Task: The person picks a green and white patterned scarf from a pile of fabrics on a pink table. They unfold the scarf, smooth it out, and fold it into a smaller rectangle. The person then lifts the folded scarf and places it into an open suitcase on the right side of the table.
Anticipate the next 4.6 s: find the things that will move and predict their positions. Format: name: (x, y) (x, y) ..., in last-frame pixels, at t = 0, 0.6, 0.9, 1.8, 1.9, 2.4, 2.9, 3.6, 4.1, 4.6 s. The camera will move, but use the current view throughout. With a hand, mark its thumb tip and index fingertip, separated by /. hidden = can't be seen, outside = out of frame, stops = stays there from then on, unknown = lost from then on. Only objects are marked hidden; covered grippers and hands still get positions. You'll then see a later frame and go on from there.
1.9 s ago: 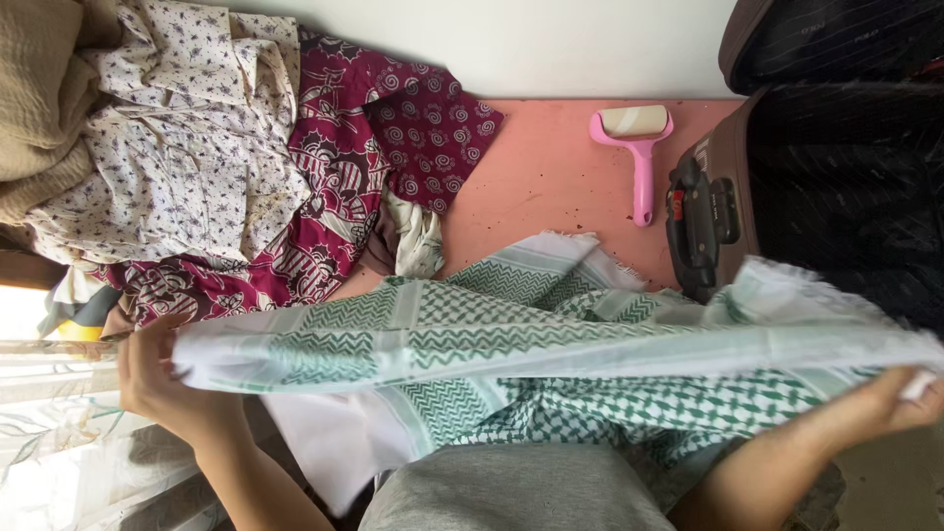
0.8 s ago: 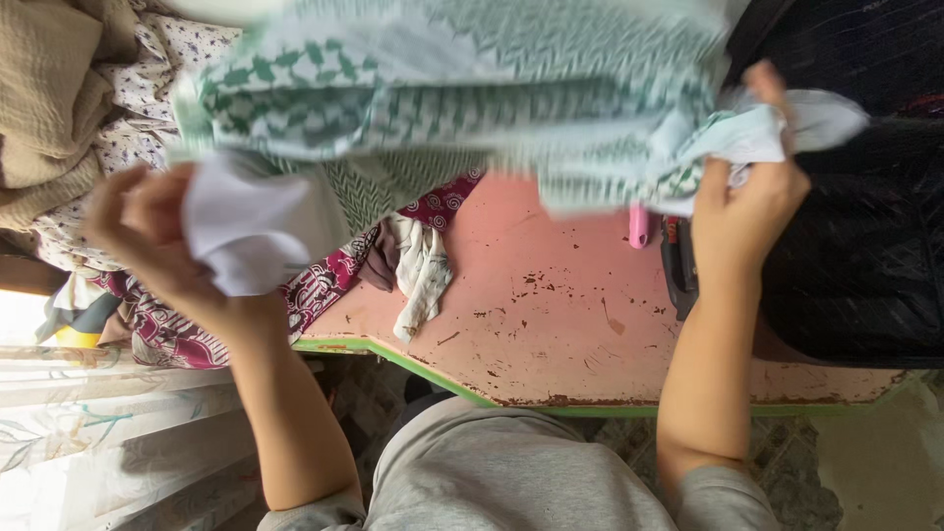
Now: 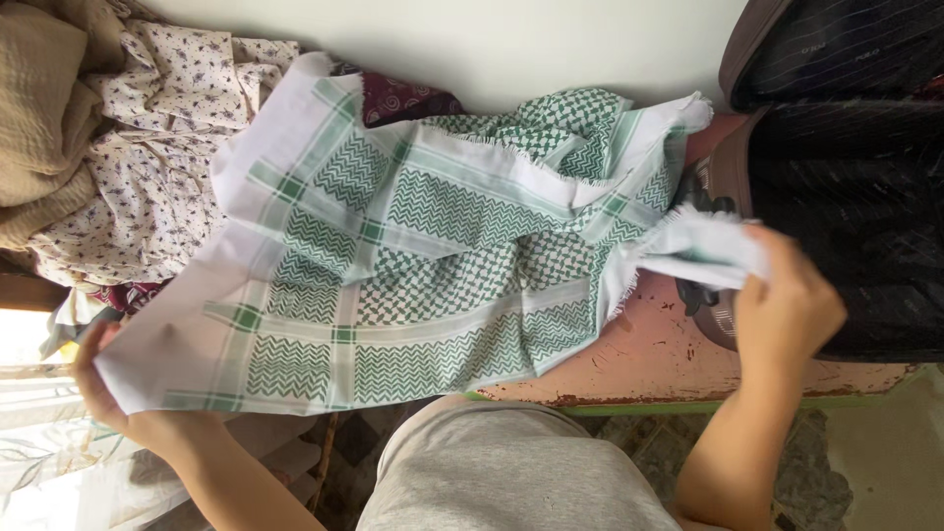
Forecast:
green and white patterned scarf: (435, 258) (505, 239) (514, 240) (523, 239) (523, 239) (523, 235) (556, 241) (553, 241) (579, 253) (560, 230)
left hand: (120, 343)/(97, 325) (464, 346)/(457, 304) (483, 341)/(480, 310) (497, 348)/(493, 333) (502, 353)/(504, 334) (471, 360)/(473, 347) (375, 345)/(368, 347) (435, 360)/(406, 364) (263, 258)/(272, 255) (188, 156)/(212, 148)
right hand: (750, 270)/(741, 235) (497, 385)/(494, 312) (494, 355)/(493, 315) (526, 337)/(524, 320) (509, 351)/(515, 319) (573, 303)/(564, 300) (855, 261)/(832, 275) (674, 300)/(658, 300) (891, 331)/(873, 340) (773, 319)/(759, 322)

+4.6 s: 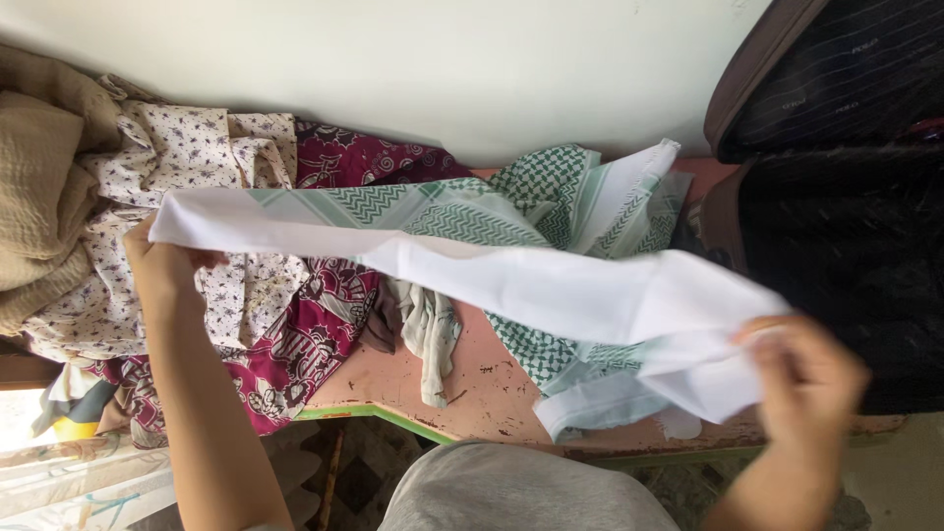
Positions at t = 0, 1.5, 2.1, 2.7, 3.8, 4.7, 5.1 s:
green and white patterned scarf: (546, 265) (525, 275) (544, 265) (544, 266) (550, 310) (490, 329) (489, 332)
left hand: (183, 215)/(206, 205) (339, 250)/(322, 269) (494, 305)/(464, 289) (469, 328)/(470, 319) (420, 356)/(419, 336) (416, 483)/(403, 445) (386, 470)/(397, 463)
right hand: (756, 340)/(744, 343) (581, 340)/(578, 333) (502, 326)/(506, 314) (511, 348)/(509, 342) (686, 337)/(687, 336) (471, 443)/(474, 451) (427, 475)/(441, 468)

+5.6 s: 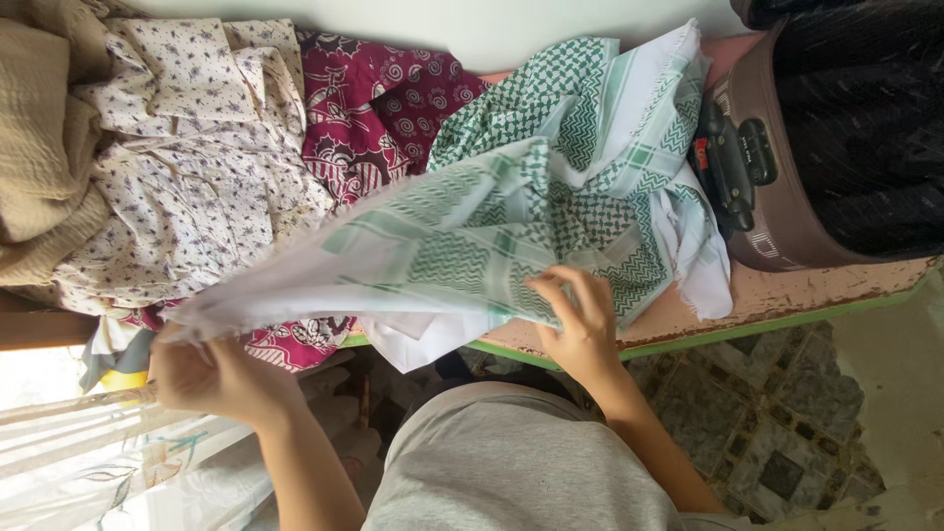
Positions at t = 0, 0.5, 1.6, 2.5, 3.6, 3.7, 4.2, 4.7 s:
green and white patterned scarf: (531, 207) (518, 208) (495, 247) (512, 249) (489, 252) (493, 249) stops
left hand: (201, 308)/(211, 317) (115, 318)/(113, 318) (112, 333)/(114, 334) (115, 306)/(87, 293) (113, 322)/(109, 318) (108, 325)/(103, 322) (123, 312)/(120, 309) (113, 318)/(112, 315)
right hand: (537, 305)/(534, 283) (615, 284)/(617, 272) (588, 141)/(575, 128) (556, 338)/(564, 324) (563, 321)/(590, 315) (533, 325)/(553, 315) (525, 347)/(523, 352) (521, 345)/(525, 336)

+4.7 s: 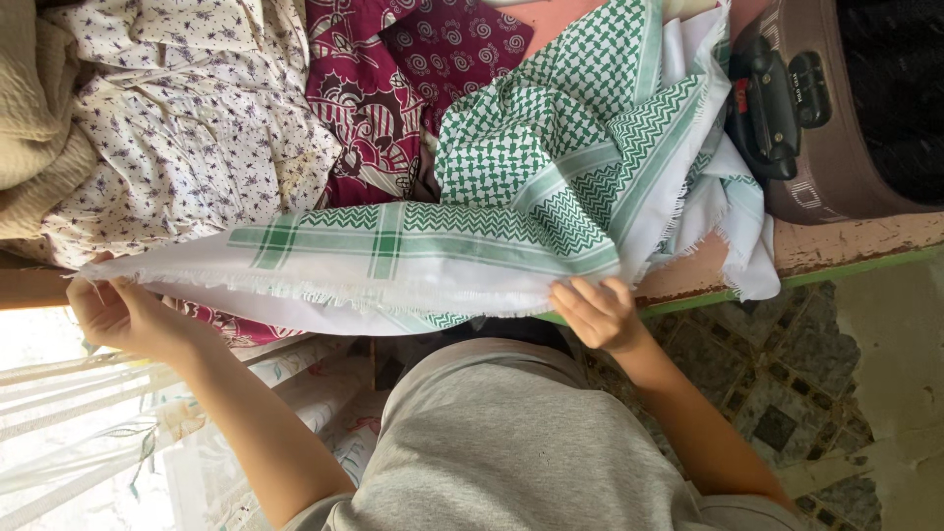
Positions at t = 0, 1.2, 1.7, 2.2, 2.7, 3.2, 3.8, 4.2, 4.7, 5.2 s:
green and white patterned scarf: (524, 199) (515, 202) (501, 124) (476, 103) (487, 136) (477, 149) (463, 161) (457, 158) (457, 160) (478, 151)
left hand: (107, 270)/(104, 266) (130, 235)/(130, 224) (137, 78)/(129, 72) (123, 184)/(91, 159) (119, 207)/(117, 219) (136, 241)/(120, 248) (108, 255)/(97, 262) (94, 257)/(94, 281) (86, 257)/(80, 252) (105, 264)/(35, 302)
right hand: (544, 301)/(549, 291) (668, 240)/(676, 201) (829, 43)/(822, 1) (779, 73)/(790, 67) (658, 188)/(656, 150) (647, 194)/(654, 190) (556, 273)/(556, 272) (581, 261)/(588, 258) (612, 253)/(615, 247) (612, 247)/(617, 242)

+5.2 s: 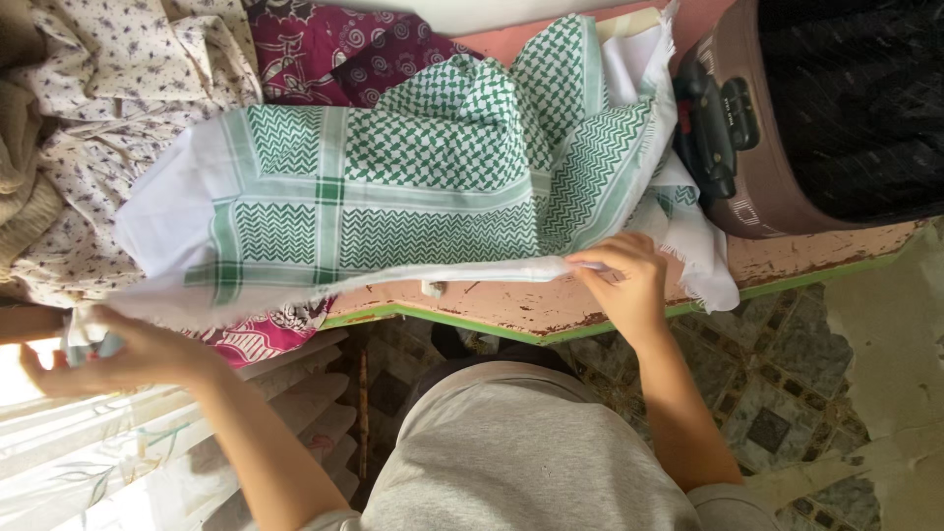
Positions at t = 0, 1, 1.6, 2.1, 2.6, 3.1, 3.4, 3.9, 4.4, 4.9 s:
green and white patterned scarf: (435, 177) (444, 164) (432, 175) (431, 180) (423, 176) (436, 177) (433, 177) (417, 187) stops
left hand: (88, 299)/(23, 337) (333, 210)/(334, 199) (212, 272)/(203, 258) (227, 264)/(220, 261) (223, 261)/(215, 255) (430, 215)/(382, 195) (634, 266)/(625, 225) (581, 263)/(580, 241) (581, 239)/(578, 234) (592, 243)/(605, 231)
right hand: (569, 263)/(572, 258) (658, 245)/(652, 217) (722, 253)/(729, 242) (761, 201)/(733, 202) (769, 181)/(749, 185) (674, 213)/(670, 212) (675, 247)/(663, 250) (648, 189)/(655, 171) (640, 177)/(642, 176) (611, 190)/(621, 168)

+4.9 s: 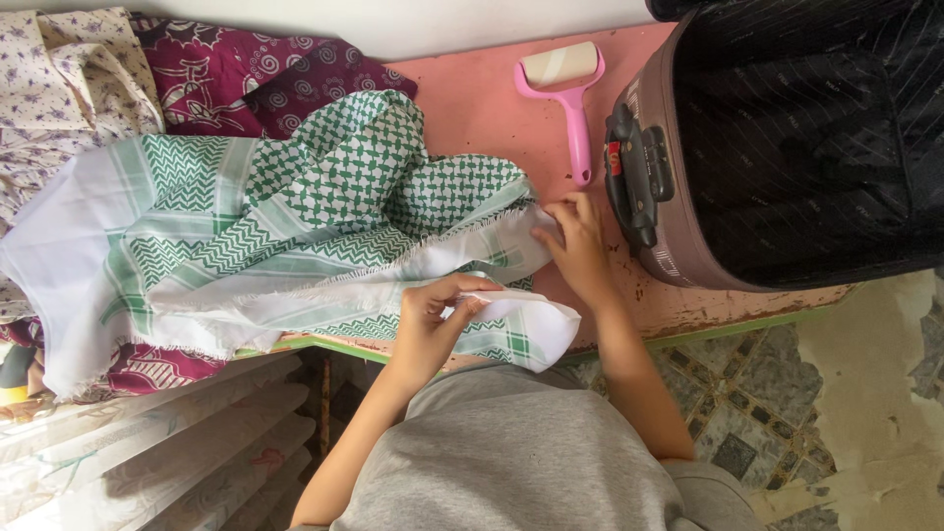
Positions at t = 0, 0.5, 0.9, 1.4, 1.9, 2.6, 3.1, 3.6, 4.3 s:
green and white patterned scarf: (302, 239) (302, 242) (294, 245) (297, 244) (298, 243) (322, 235) (328, 233) (333, 234) (335, 236)
left hand: (483, 300)/(496, 289) (484, 300)/(487, 292) (512, 316)/(508, 300) (516, 320)/(503, 308) (519, 322)/(511, 300) (395, 279)/(395, 271) (393, 285)/(388, 271) (420, 305)/(411, 291) (407, 300)/(398, 286)
right hand: (534, 231)/(546, 208) (562, 223)/(565, 219) (523, 291)/(530, 285) (532, 309)/(537, 301) (546, 306)/(551, 299) (706, 232)/(713, 233) (752, 207)/(755, 215) (769, 187)/(780, 188) (735, 134)/(744, 141)

